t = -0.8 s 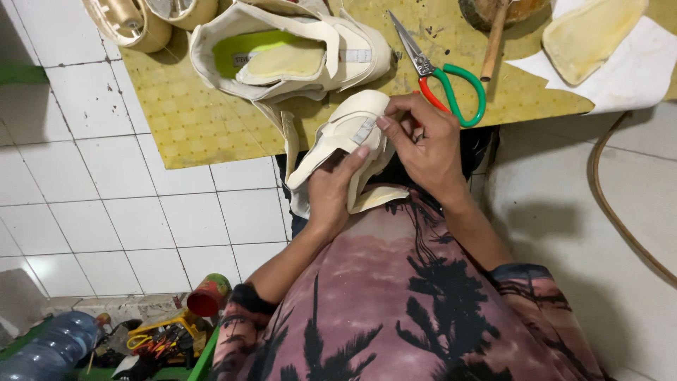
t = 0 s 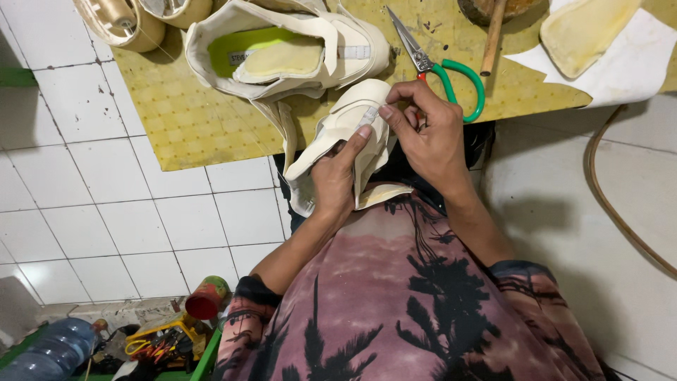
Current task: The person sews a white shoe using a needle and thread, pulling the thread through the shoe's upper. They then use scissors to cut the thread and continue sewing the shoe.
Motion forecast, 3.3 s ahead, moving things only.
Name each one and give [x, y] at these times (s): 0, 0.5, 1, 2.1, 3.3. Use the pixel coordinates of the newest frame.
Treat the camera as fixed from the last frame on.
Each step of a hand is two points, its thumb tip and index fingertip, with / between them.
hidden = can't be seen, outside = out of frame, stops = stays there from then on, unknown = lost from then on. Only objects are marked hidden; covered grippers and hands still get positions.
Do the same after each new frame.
white shoe upper: [338, 135] [338, 135] [339, 135] [336, 132] [346, 151]
left hand: [372, 131]/[364, 140] [374, 132]/[367, 135] [368, 135]/[365, 134] [367, 121]/[367, 128] [383, 151]/[402, 132]
right hand: [384, 110]/[391, 110] [375, 123]/[389, 109] [411, 121]/[417, 100] [378, 135]/[367, 126] [410, 146]/[399, 144]

